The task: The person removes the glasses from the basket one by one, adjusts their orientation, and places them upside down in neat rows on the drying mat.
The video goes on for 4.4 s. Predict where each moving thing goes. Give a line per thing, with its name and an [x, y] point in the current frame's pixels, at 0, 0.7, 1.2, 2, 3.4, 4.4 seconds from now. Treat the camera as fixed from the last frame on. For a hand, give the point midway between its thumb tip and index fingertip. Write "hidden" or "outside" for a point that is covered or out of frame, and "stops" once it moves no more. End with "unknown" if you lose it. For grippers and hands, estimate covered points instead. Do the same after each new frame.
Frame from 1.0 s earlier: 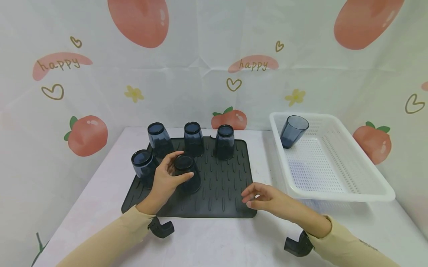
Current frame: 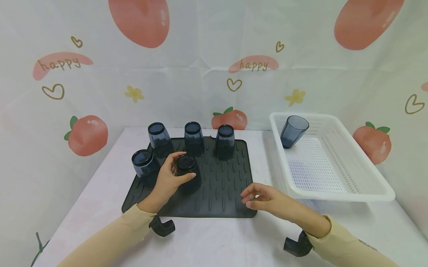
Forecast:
left hand: [187, 164] [187, 165] [187, 165] [187, 163] [209, 184] [221, 217]
right hand: [243, 202] [244, 204] [244, 204] [244, 203] [244, 204] [252, 188]

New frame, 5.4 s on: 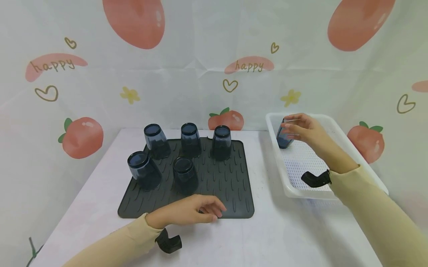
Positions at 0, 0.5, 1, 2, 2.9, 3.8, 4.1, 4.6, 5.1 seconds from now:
dark blue drinking glass: [288, 133] [288, 133] [288, 133] [288, 133] [288, 133] [289, 131] [289, 131] [293, 134] [298, 130]
right hand: [285, 123] [300, 107] [304, 113] [303, 118] [295, 123] [293, 123] [291, 124] [293, 126] [302, 118]

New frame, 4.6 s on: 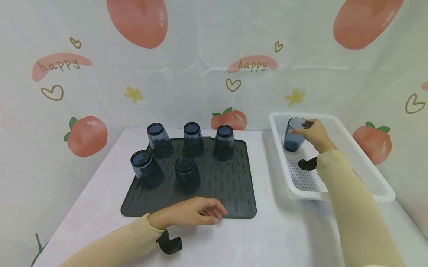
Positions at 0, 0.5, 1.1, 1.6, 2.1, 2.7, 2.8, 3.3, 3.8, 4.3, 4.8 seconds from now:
dark blue drinking glass: [296, 133] [302, 129] [303, 123] [300, 120] [289, 126] [274, 137] [271, 140] [261, 154] [252, 160] [244, 173] [239, 181]
left hand: [220, 220] [221, 220] [221, 220] [221, 220] [220, 221] [220, 221] [220, 220] [220, 214] [220, 187] [221, 181] [225, 185]
right hand: [297, 126] [306, 118] [310, 111] [312, 108] [299, 114] [284, 127] [280, 129] [267, 143] [260, 152] [253, 166] [249, 174]

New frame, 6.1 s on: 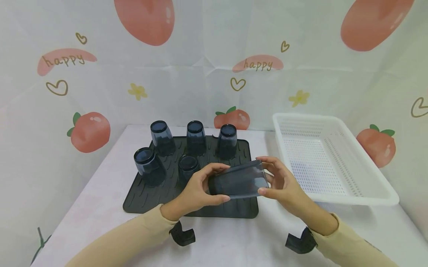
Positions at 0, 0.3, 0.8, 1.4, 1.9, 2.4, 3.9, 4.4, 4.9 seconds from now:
dark blue drinking glass: [238, 180] [237, 179] [234, 179] [228, 177] stops
left hand: [227, 184] [223, 180] [217, 176] [213, 173] [218, 174] [224, 171] [233, 168] stops
right hand: [255, 176] [255, 175] [253, 181] [255, 197] [257, 207] [255, 211] stops

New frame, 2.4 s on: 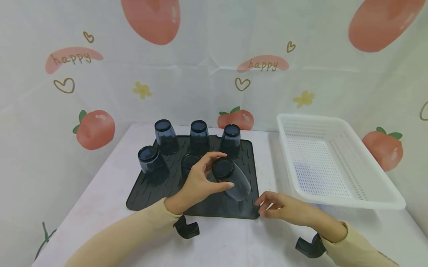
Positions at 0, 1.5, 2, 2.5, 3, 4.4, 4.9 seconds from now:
left hand: [227, 171] [236, 168] stops

